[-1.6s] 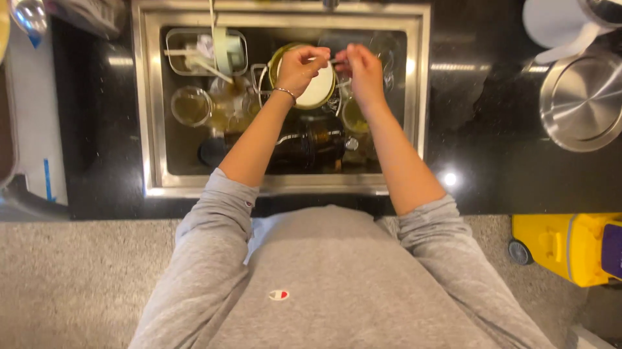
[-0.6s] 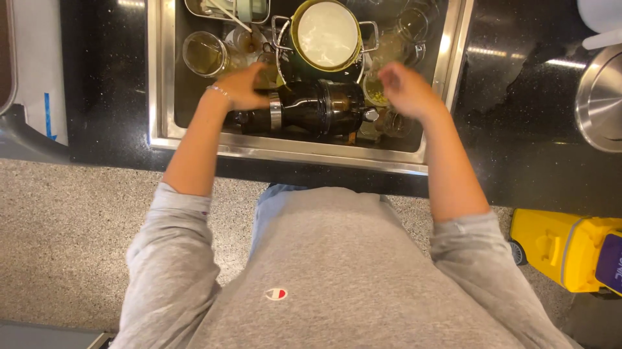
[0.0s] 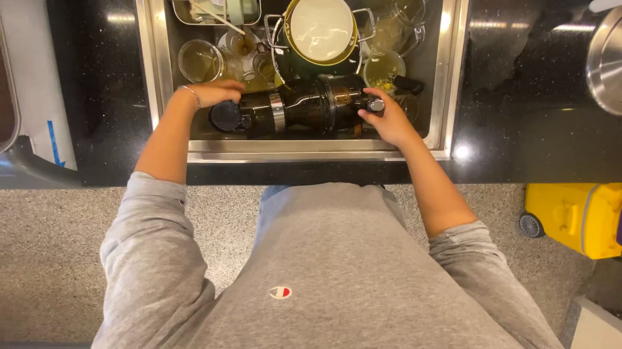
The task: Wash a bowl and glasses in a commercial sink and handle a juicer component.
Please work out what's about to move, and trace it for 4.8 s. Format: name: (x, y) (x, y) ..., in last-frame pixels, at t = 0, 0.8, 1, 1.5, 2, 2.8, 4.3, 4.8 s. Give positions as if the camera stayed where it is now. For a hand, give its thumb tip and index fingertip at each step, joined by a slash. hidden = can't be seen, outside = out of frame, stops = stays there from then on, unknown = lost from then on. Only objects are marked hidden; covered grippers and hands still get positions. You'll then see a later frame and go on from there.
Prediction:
black juicer component: (296, 107) (306, 96) (308, 94) (317, 75) (411, 65) (534, 72) (590, 58) (590, 58)
left hand: (239, 97)/(244, 87) (241, 71)/(235, 85) (237, 77)/(231, 96) (191, 70)/(231, 60) (334, 128)/(344, 61) (491, 123)/(527, 41) (186, 57)/(238, 68) (213, 54)/(253, 66)
right hand: (359, 113)/(364, 91) (372, 98)/(382, 83) (376, 96)/(386, 81) (411, 88)/(422, 72) (477, 94)/(481, 85) (509, 103)/(508, 98) (425, 76)/(412, 78) (395, 16)/(389, 15)

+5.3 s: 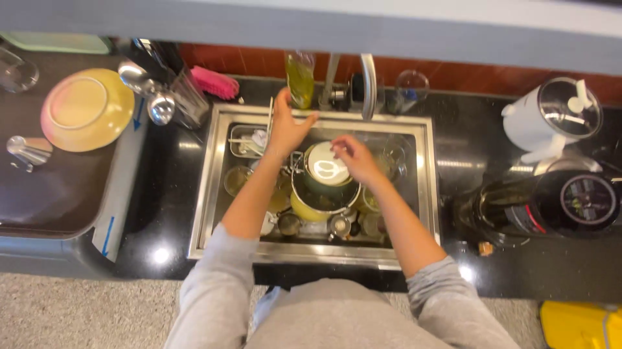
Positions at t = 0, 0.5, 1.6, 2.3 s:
yellow dish soap bottle: (300, 80) (295, 65) (343, 148) (282, 153)
left hand: (315, 115)/(288, 87) (305, 66)/(283, 45) (302, 196)/(292, 181) (289, 172)/(275, 151)
right hand: (335, 148)/(333, 143) (348, 162)/(343, 159) (342, 162)/(355, 118) (287, 158)/(298, 130)

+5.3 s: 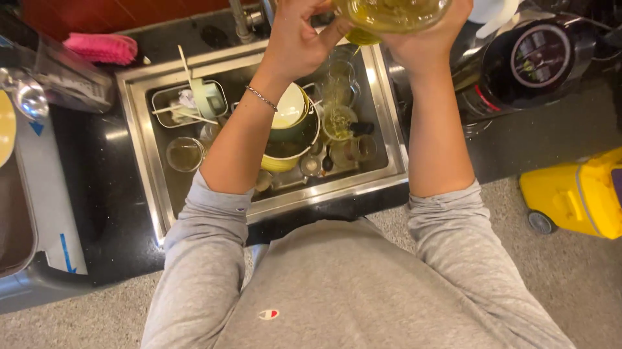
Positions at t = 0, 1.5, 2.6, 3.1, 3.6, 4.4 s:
yellow dish soap bottle: (389, 14) (299, 105) (365, 86) (313, 109) (258, 100) outside
left hand: (350, 21)/outside (286, 115)/(278, 105) (291, 163)/(295, 160) (307, 164)/(290, 138) (246, 103)/(235, 96) outside

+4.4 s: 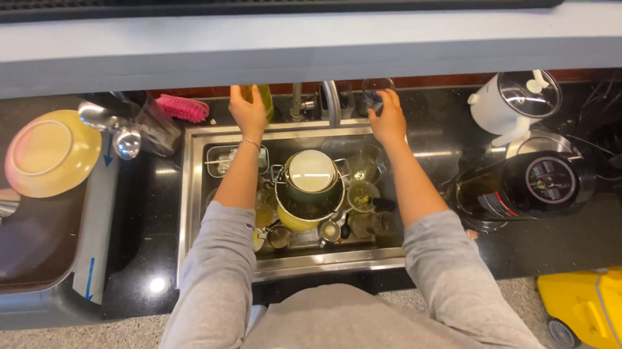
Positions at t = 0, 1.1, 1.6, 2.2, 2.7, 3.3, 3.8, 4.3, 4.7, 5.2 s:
yellow dish soap bottle: (257, 101) hidden hidden hidden hidden (273, 130) (273, 130) (273, 130) (273, 130) hidden
clear glass cup: (377, 97) (321, 228) (320, 238) (314, 234) (306, 228) (296, 221) (339, 209) (377, 202) (354, 195) (350, 189)
blue scouring pad: (374, 101) (319, 228) (332, 226) (349, 224) (350, 193) (330, 142) (361, 208) (394, 213) (370, 203) (369, 186)
metal faucet handle: (309, 105) hidden hidden hidden hidden (323, 109) hidden hidden hidden hidden
left hand: (255, 85)/(247, 79) (331, 228)/(316, 191) (323, 237)/(313, 205) (320, 244)/(302, 206) (316, 237)/(296, 203) (313, 225)/(289, 193) (337, 216)/(326, 181) (365, 174)/(361, 174) (317, 160)/(321, 183) (348, 214)/(332, 176)
right hand: (371, 110)/(379, 95) (338, 231)/(334, 223) (321, 231)/(319, 220) (352, 214)/(340, 201) (349, 175)/(346, 170) (332, 130)/(323, 113) (349, 179)/(348, 181) (381, 199)/(375, 183) (363, 189)/(355, 176) (358, 178)/(351, 178)

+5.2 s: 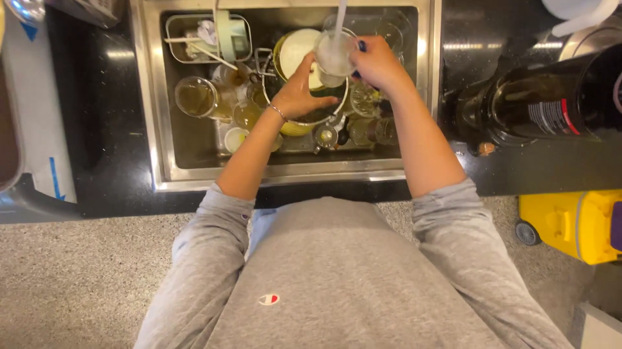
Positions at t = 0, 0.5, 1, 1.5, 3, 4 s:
yellow dish soap bottle: hidden hidden hidden hidden (192, 98) (192, 67)
clear glass cup: (336, 54) (298, 93) (333, 76) (353, 69) (296, 120) (278, 113)
blue scouring pad: (361, 50) (355, 92) (363, 94) (372, 103) (315, 128) (296, 118)
left hand: (336, 100)/(320, 50) (293, 83)/(311, 100) (335, 75)/(333, 53) (339, 8)/(322, 34) (238, 104)/(240, 100) (237, 102)/(237, 99)
right hand: (351, 54)/(343, 54) (346, 63)/(336, 70) (355, 68)/(341, 66) (371, 81)/(363, 58) (308, 120)/(299, 108) (291, 114)/(283, 101)

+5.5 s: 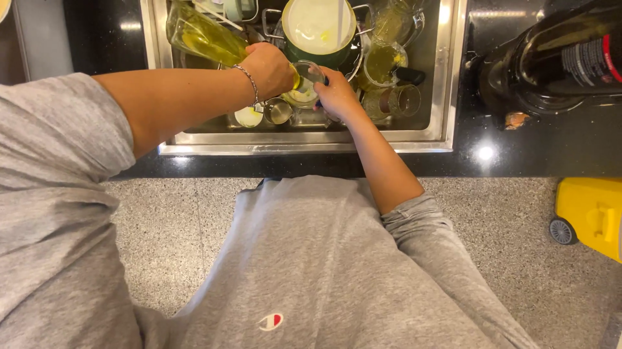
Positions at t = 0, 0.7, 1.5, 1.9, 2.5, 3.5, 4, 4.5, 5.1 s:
yellow dish soap bottle: (222, 44) (267, 76) outside outside outside outside outside outside hidden
clear glass cup: (304, 84) (331, 65) (341, 53) (345, 54) outside outside hidden hidden hidden
blue scouring pad: (322, 94) (353, 95) (369, 73) (371, 65) outside (435, 14) (405, 141) (406, 130) (409, 130)
white bowl: (319, 22) (319, 22) (319, 22) (319, 22) (319, 22) (319, 22) (340, 46) (347, 40) (380, 40)
left hand: (269, 85)/(273, 78) (273, 95)/(263, 78) outside outside outside (360, 20)/(349, 52) (357, 72)/(350, 65) (350, 63)/(347, 56) (349, 90)/(352, 80)
right hand: (316, 85)/(308, 68) (345, 77)/(333, 58) (360, 56)/(350, 40) (363, 55)/(352, 36) outside outside (414, 115)/(403, 107) (410, 119)/(410, 104) (417, 123)/(418, 110)

